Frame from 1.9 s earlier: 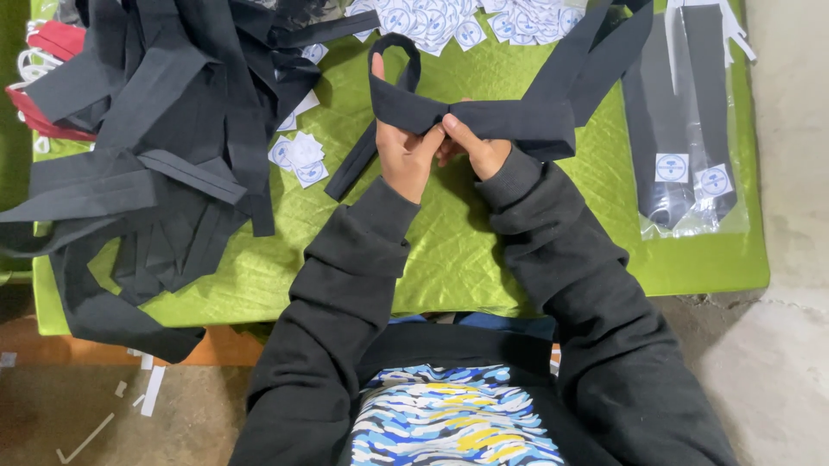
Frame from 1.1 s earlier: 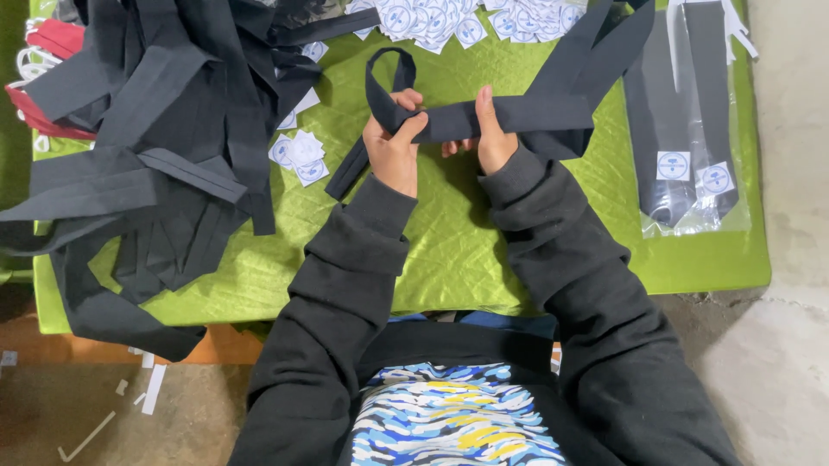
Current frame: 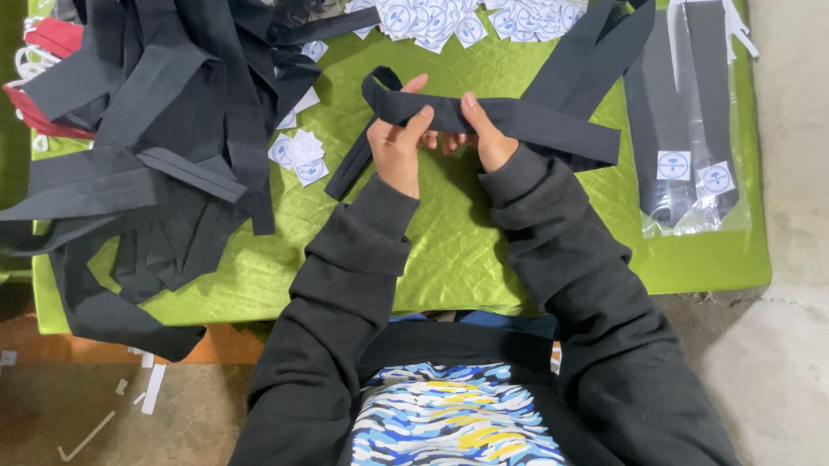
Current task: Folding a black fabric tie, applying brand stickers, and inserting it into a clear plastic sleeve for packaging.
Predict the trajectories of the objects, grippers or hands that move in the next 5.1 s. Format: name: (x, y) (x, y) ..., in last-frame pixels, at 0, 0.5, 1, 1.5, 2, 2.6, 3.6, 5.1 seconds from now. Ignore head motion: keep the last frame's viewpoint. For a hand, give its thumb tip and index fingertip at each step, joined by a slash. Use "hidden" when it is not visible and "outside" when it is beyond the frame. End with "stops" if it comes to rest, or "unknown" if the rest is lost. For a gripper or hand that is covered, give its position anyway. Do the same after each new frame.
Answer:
black fabric tie: (544, 124) (544, 120) (544, 113) (543, 122) (541, 107) (551, 111) (550, 116) (542, 118)
left hand: (429, 108)/(423, 79) (432, 108)/(421, 96) (438, 116)/(434, 95) (438, 115)/(437, 97) (443, 116)/(442, 113) (433, 110)/(433, 99) (438, 113)/(457, 106) (445, 119)/(440, 110)
right hand: (464, 97)/(448, 138) (493, 84)/(473, 140) (439, 117)/(445, 121) (436, 104)/(432, 145) (451, 106)/(442, 133) (445, 128)/(456, 115) (485, 85)/(438, 100) (452, 101)/(455, 137)

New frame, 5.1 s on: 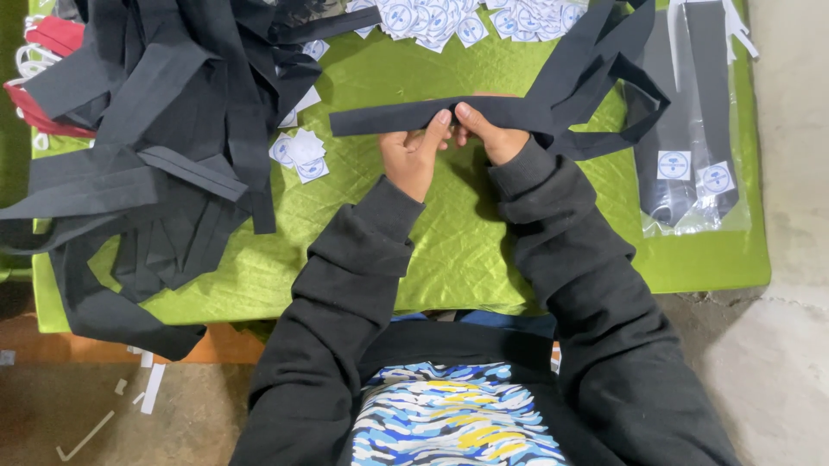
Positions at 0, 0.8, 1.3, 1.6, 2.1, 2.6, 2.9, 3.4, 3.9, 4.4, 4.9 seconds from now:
black fabric tie: (544, 116) (548, 107) (552, 101) (557, 98) (551, 98) (555, 107) (556, 106) (557, 103) (558, 100) (554, 98) (548, 103)
left hand: (447, 117)/(442, 108) (440, 111)/(442, 107) (438, 108)/(436, 104) (447, 113)/(443, 101) (451, 114)/(451, 138) (436, 113)/(446, 136) (448, 115)/(441, 90) (394, 108)/(409, 110) (410, 104)/(417, 133) (405, 105)/(422, 99) (397, 96)/(421, 98)
right hand: (454, 99)/(457, 135) (461, 105)/(459, 118) (454, 117)/(453, 114) (479, 90)/(501, 123) (464, 98)/(460, 125) (458, 120)/(441, 105) (456, 108)/(451, 141) (436, 134)/(445, 134) (432, 131)/(442, 116) (436, 133)/(439, 114) (442, 124)/(455, 140)

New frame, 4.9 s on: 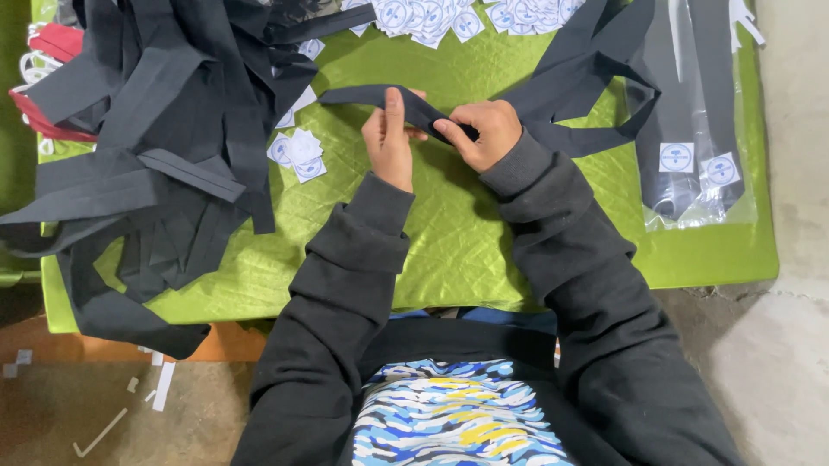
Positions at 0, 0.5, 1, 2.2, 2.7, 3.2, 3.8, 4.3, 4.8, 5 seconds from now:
black fabric tie: (544, 98) (542, 99) (434, 113) (435, 113) (434, 111) (421, 103) (397, 92) (402, 95) (409, 103) (393, 87)
left hand: (392, 96)/(416, 97) (445, 109)/(451, 103) (407, 101)/(421, 109) (403, 100)/(415, 97) (400, 101)/(421, 113) (455, 120)/(457, 132) (426, 100)/(448, 120) (433, 112)/(443, 128) (395, 98)/(421, 126) (459, 120)/(468, 114)
right hand: (438, 122)/(452, 138) (448, 110)/(461, 131) (446, 119)/(456, 130) (453, 119)/(459, 115) (460, 110)/(480, 132) (464, 103)/(477, 131) (459, 106)/(469, 135) (447, 132)/(463, 140) (453, 141)/(459, 137) (459, 113)/(485, 135)

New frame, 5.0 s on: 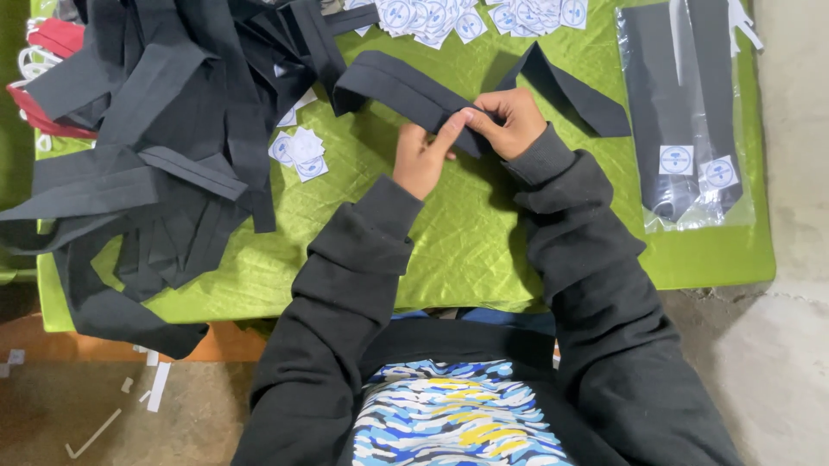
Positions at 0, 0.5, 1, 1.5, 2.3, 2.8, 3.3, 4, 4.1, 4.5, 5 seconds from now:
black fabric tie: (395, 84) (383, 74) (365, 98) (357, 100) (358, 106) (359, 106) (359, 106) (367, 106) (362, 106) (381, 122) (353, 136)
left hand: (462, 118)/(470, 112) (435, 114)/(446, 127) (405, 101)/(427, 119) (404, 100)/(418, 95) (430, 105)/(441, 124) (426, 102)/(436, 123) (419, 101)/(433, 109) (408, 97)/(415, 84) (391, 96)/(402, 78) (292, 99)/(225, 100) (216, 132)/(152, 147)
right hand: (461, 110)/(487, 133) (454, 126)/(470, 130) (454, 130)/(466, 117) (458, 115)/(470, 132) (467, 95)/(474, 81) (451, 116)/(466, 121) (447, 121)/(460, 62) (459, 117)/(480, 142) (457, 145)/(465, 139) (513, 112)/(520, 126) (590, 95)/(584, 89)

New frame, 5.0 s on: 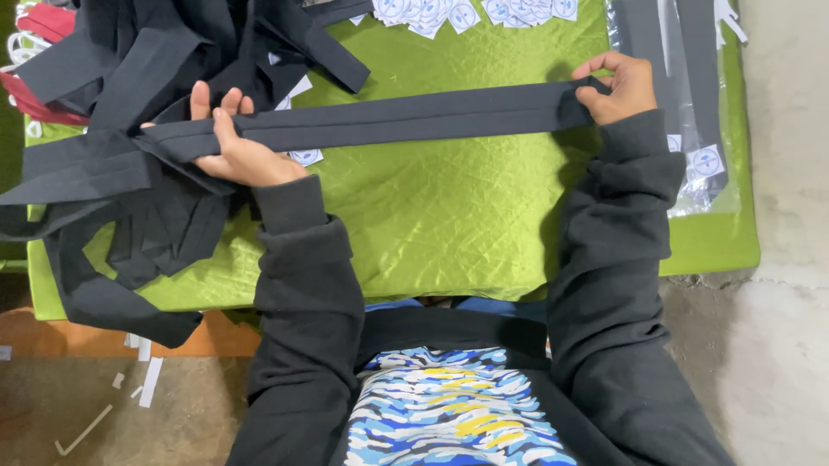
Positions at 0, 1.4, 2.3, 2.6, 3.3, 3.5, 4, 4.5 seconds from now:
black fabric tie: (350, 123) (312, 154) stops
left hand: (213, 116)/(148, 131) (252, 117)/(204, 115) (452, 111)/(455, 120) (456, 112)/(456, 119) (454, 113)/(462, 113) (453, 115)/(467, 108) (450, 115)/(454, 121) (433, 125)/(451, 134)
right hand: (582, 86)/(576, 80) (470, 118)/(479, 85) (465, 116)/(469, 108) (470, 111)/(476, 116) (478, 113)/(480, 96) (474, 116)/(477, 113) (471, 114)/(475, 115) (491, 97)/(515, 45)

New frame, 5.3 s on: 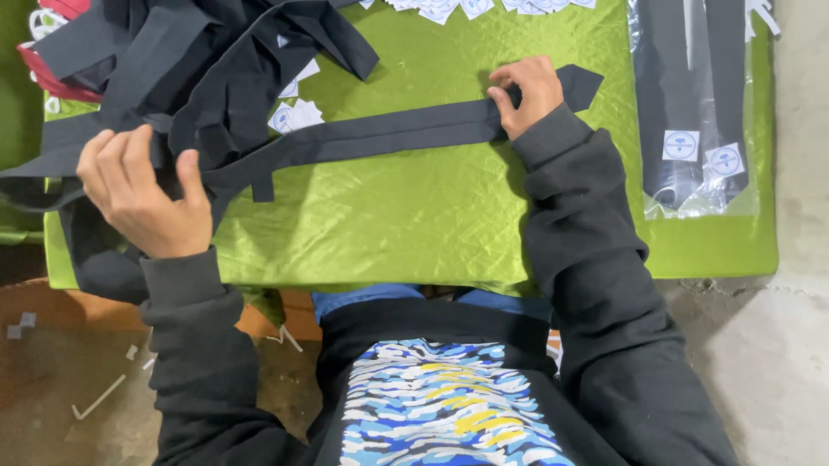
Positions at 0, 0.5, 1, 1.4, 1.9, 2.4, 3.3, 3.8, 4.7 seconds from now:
black fabric tie: (291, 148) (303, 153) (306, 155) (316, 149) (338, 160) (274, 197) (373, 164) (388, 161) (393, 155)
left hand: (187, 149)/(149, 130) (189, 145)/(196, 127) (207, 147)/(236, 132) (292, 159)/(299, 151) (242, 195)/(255, 158) (166, 188)/(149, 142) (177, 270)/(159, 222) (188, 255)/(171, 235) (176, 253)/(168, 244)
right hand: (489, 88)/(493, 77) (478, 86)/(480, 78) (488, 82)/(485, 79) (374, 151)/(362, 122) (522, 39)/(469, 58) (434, 213)/(425, 166) (585, 61)/(585, 59) (589, 26)/(588, 31) (599, 44)/(606, 57)

